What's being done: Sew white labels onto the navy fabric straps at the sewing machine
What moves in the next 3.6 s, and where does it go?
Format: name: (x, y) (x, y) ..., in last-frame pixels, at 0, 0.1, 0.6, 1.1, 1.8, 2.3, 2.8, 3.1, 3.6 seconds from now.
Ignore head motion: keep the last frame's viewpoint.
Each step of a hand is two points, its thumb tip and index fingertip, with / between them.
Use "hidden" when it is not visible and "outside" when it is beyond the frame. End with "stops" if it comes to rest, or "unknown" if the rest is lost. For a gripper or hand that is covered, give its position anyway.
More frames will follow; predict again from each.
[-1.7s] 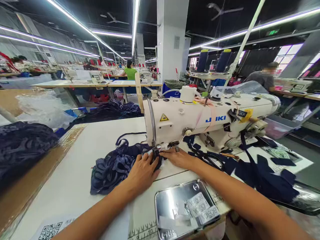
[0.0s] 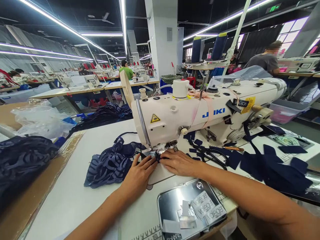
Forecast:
navy patterned garment with straps: (111, 165) (111, 165) (109, 165) (109, 162) (120, 151) stops
left hand: (149, 171)/(160, 164) (147, 171)/(159, 164) (146, 170)/(159, 163) (145, 163)/(156, 157) (148, 157)/(152, 156) (149, 156)/(152, 155) (149, 156)/(152, 154) (150, 155)/(152, 152) (149, 153)/(152, 151)
right hand: (165, 166)/(161, 164) (165, 166)/(161, 164) (164, 167)/(160, 164) (163, 166)/(159, 157) (173, 166)/(171, 164) (172, 164)/(170, 165) (170, 165)/(166, 166) (168, 165)/(165, 163) (169, 159)/(167, 159)

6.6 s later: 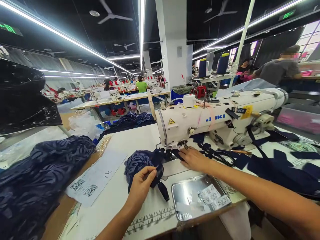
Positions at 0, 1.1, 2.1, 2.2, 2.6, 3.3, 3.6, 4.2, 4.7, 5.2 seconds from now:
navy patterned garment with straps: (142, 165) (136, 168) (140, 160) (143, 159) (143, 158) (141, 162) stops
left hand: (158, 172)/(156, 173) (157, 184)/(153, 189) (166, 165)/(167, 170) (169, 164)/(173, 168) (166, 168)/(173, 168) (162, 177)/(170, 174) (168, 175)/(174, 174) (168, 179)/(175, 176) (168, 176)/(175, 176) (169, 178)/(176, 172)
right hand: (181, 162)/(180, 158) (162, 199)/(162, 201) unknown

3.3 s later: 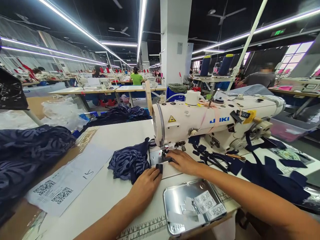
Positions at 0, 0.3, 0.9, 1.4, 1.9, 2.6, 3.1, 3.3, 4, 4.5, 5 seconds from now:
navy patterned garment with straps: (129, 162) (130, 163) (131, 165) (131, 162) (131, 163) (133, 162) (132, 163) (132, 162) (131, 158) (132, 155) (133, 155)
left hand: (153, 181)/(162, 177) (160, 179)/(167, 177) (160, 183)/(167, 179) (159, 180)/(167, 180) (160, 182)/(168, 175) (164, 171)/(170, 164) (166, 167)/(170, 162) (166, 165)/(170, 160) (155, 165)/(165, 163) (160, 166)/(167, 163) (157, 170)/(167, 163)
right hand: (170, 163)/(166, 158) (170, 165)/(171, 164) (167, 164)/(167, 165) (168, 164)/(167, 166) (170, 169)/(167, 168) (173, 160)/(166, 159) (172, 158)/(166, 157) (171, 157)/(166, 156) (170, 161)/(167, 160) stops

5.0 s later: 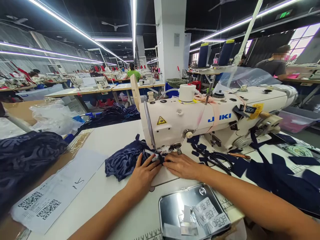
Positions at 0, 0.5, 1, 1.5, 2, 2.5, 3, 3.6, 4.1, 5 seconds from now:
navy patterned garment with straps: (125, 160) (124, 157) (125, 151) (126, 150) (130, 144) (131, 141) (132, 140) (111, 148) (111, 155) (107, 163)
black-handled scissors: (218, 161) (218, 161) (218, 161) (218, 161) (218, 161) (218, 161) (218, 161) (218, 161) (214, 162) (172, 170)
left hand: (152, 175)/(163, 166) (150, 170)/(162, 165) (147, 165)/(160, 161) (152, 161)/(155, 157) (151, 160)/(158, 155) (151, 158)/(159, 152) (152, 155)/(157, 152) (134, 149)/(141, 145) (141, 163)/(142, 161) (140, 173)/(143, 177)
right hand: (168, 167)/(164, 166) (167, 166)/(164, 165) (167, 163)/(162, 161) (165, 153)/(162, 153) (165, 158)/(164, 157) (165, 157)/(164, 158) (165, 156)/(166, 158) (185, 163)/(184, 162) (226, 167)/(219, 165) (176, 173)/(181, 170)

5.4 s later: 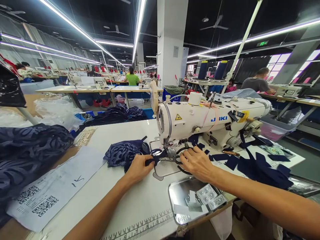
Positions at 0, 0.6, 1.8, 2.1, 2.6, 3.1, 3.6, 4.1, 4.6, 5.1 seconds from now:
black-handled scissors: (179, 159) (183, 166) (178, 185) (183, 179) (183, 180) (185, 172) (190, 172) (185, 172) (182, 173) (184, 174)
left hand: (154, 162)/(155, 167) (146, 152)/(147, 154) (148, 157)/(150, 159) (145, 157)/(147, 157) (145, 161)/(150, 162) (151, 165)/(152, 167) (157, 166)/(164, 155) (152, 167)/(163, 159) (150, 169)/(160, 156) (152, 170)/(160, 152)
right hand: (181, 161)/(182, 159) (175, 167)/(184, 172) (172, 170)/(170, 191) (173, 179)/(181, 185) (177, 183)/(186, 180) (180, 176)/(190, 177) (189, 176)/(194, 175) (186, 177)/(191, 176) (182, 177)/(187, 176) (184, 178)/(190, 178)

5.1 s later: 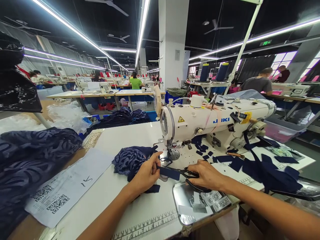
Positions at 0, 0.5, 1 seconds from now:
black-handled scissors: (188, 175) (194, 169) (207, 160)
left hand: (156, 171)/(164, 153) (157, 172)/(165, 156) (154, 198)/(159, 162)
right hand: (188, 179)/(194, 179) (196, 171)/(201, 173) (208, 160)/(211, 159)

